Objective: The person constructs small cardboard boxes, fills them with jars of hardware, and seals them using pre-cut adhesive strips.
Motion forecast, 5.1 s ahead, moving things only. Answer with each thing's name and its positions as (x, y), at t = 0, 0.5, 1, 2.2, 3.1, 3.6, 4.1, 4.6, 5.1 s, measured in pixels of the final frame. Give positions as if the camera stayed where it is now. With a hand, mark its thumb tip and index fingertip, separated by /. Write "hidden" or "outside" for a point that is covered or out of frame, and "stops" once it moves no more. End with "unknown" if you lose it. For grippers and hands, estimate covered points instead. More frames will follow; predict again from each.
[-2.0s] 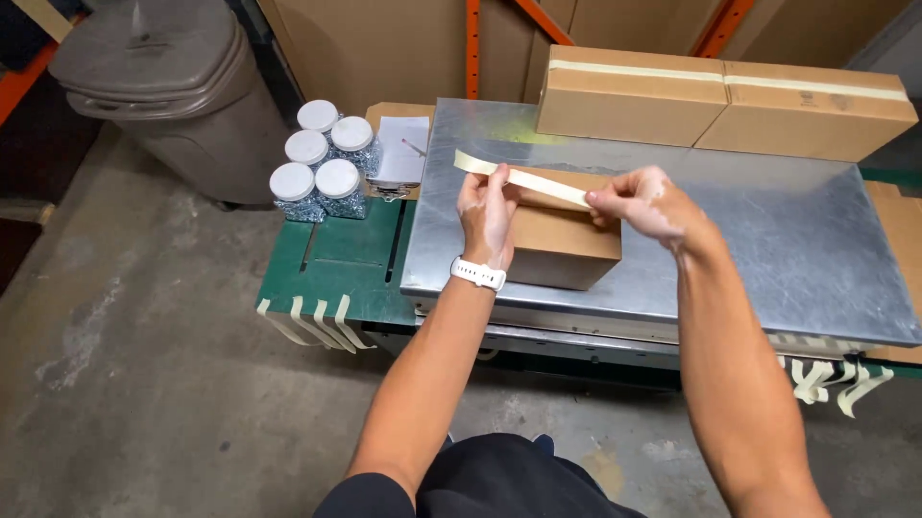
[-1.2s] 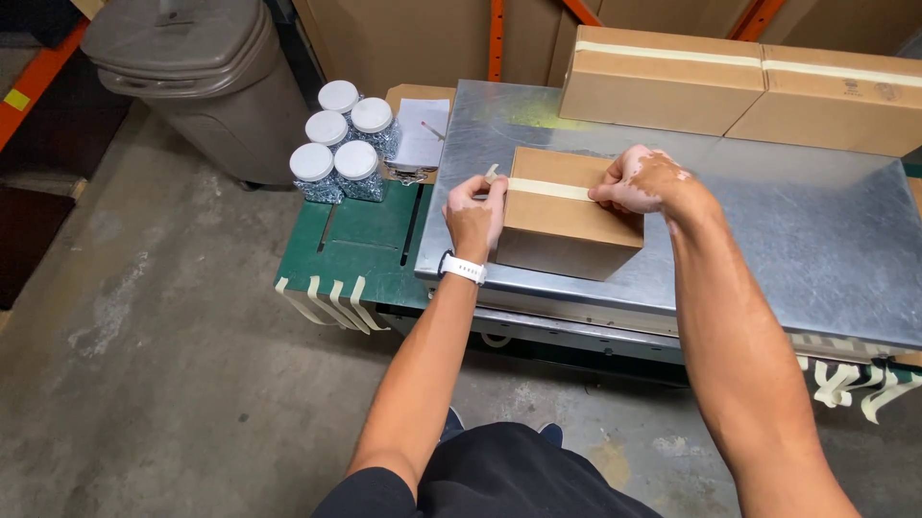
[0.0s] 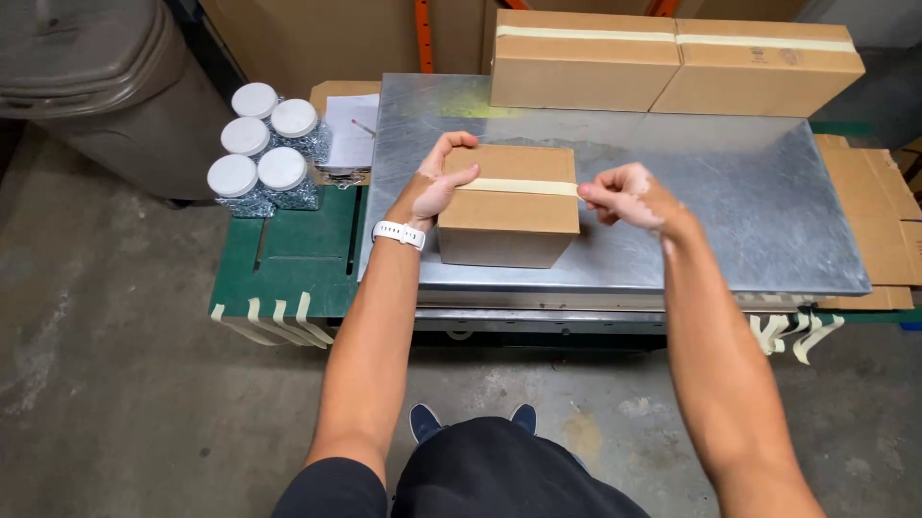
small plain cardboard box: (507, 204) (503, 205) (506, 204) outside outside stops
cream adhesive tape strip: (516, 186) (492, 185) (509, 187) outside outside stops
small cardboard box with printed stamp: (873, 216) (873, 216) (873, 216) (873, 216) (878, 221) outside (576, 138) (538, 161) (565, 198)
left hand: (483, 167)/(478, 137) (473, 164)/(466, 123) (453, 169)/(439, 132) outside (892, 273)/(868, 253) (807, 152)/(773, 115) (542, 156)/(495, 100) (513, 163)/(496, 131) (540, 194)/(537, 180)
right hand: (578, 194)/(587, 212) (517, 192)/(524, 186) (563, 217)/(576, 183) outside/(917, 4) outside outside (691, 96)/(683, 70) (587, 157)/(580, 120) (608, 186)/(612, 173)

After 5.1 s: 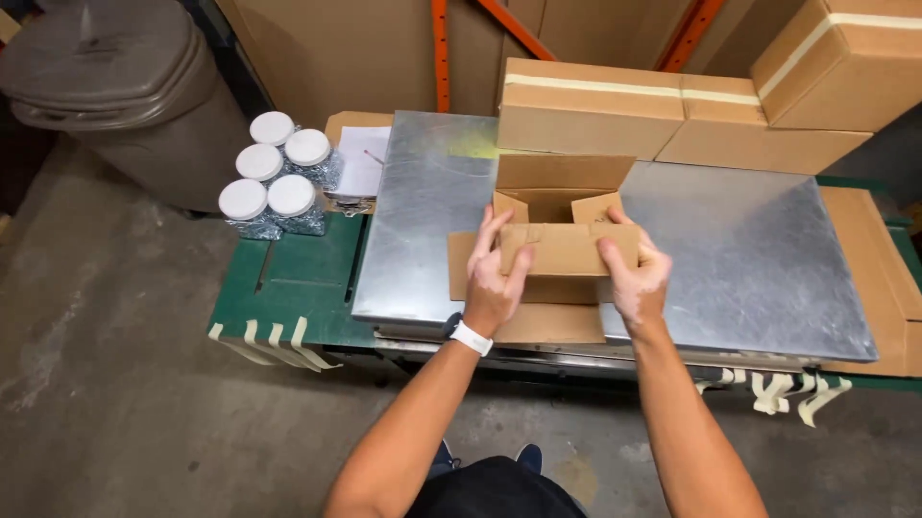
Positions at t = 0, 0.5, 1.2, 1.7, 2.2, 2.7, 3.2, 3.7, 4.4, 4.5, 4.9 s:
small cardboard box with printed stamp: (556, 248) (541, 243) (514, 252) (526, 248) (550, 247) (556, 251) (547, 254) (548, 242) stops
cream adhesive tape strip: (301, 345) (301, 345) (301, 345) (318, 335) (512, 291) (507, 214) (533, 195) (523, 199) (522, 212) stops
left hand: (529, 244)/(528, 230) (511, 232)/(505, 197) (299, 343)/(299, 340) (312, 341)/(313, 354) (511, 229)/(507, 215) (500, 166)/(492, 161) (499, 168)/(484, 164) (460, 176)/(455, 181) (460, 197)/(455, 207) (460, 198)/(453, 208) (481, 208)/(466, 218)
right hand: (599, 240)/(604, 227) (558, 242)/(560, 208) (539, 240)/(533, 213) (539, 240)/(531, 214) (532, 229)/(531, 221) (547, 223)/(548, 225) (565, 218)/(566, 218) (574, 214)/(592, 226) (576, 218)/(590, 227) stops

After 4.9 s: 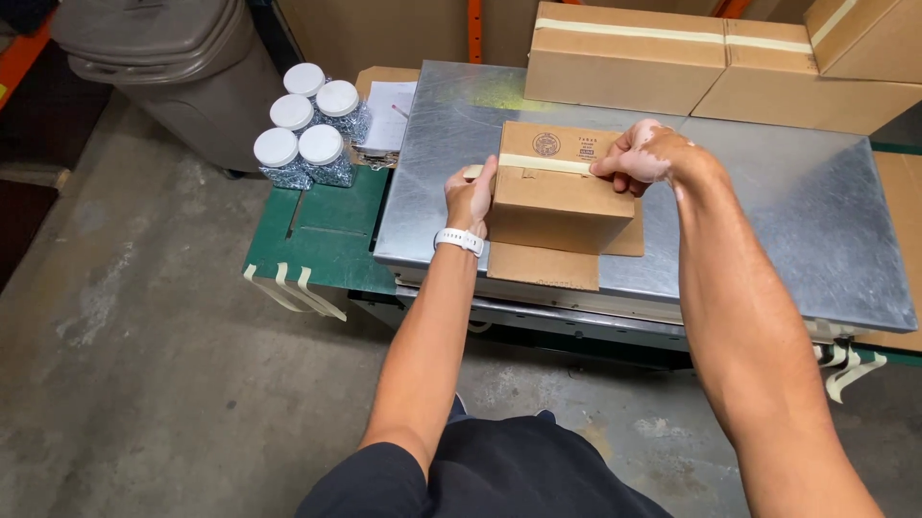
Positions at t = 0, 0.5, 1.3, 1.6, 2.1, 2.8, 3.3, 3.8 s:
small cardboard box with printed stamp: (562, 189) (564, 189) (569, 190) (570, 185) (568, 184) (577, 180) (547, 183) (529, 195)
cream adhesive tape strip: (545, 164) (558, 167) (578, 169) (575, 167) (575, 169) (573, 163) hidden hidden
left hand: (501, 158)/(487, 171) (536, 141)/(509, 104) (551, 162)/(528, 120) (559, 167)/(530, 123) (550, 154)/(532, 113) (529, 145)/(524, 86) (442, 182)/(453, 149) (451, 188)/(440, 200)
right hand: (597, 175)/(606, 182) (596, 177)/(608, 181) (625, 168)/(639, 192) (647, 179)/(646, 198) (602, 192)/(616, 167) (619, 156)/(650, 120) (580, 244)/(594, 253) (553, 211)/(555, 132)

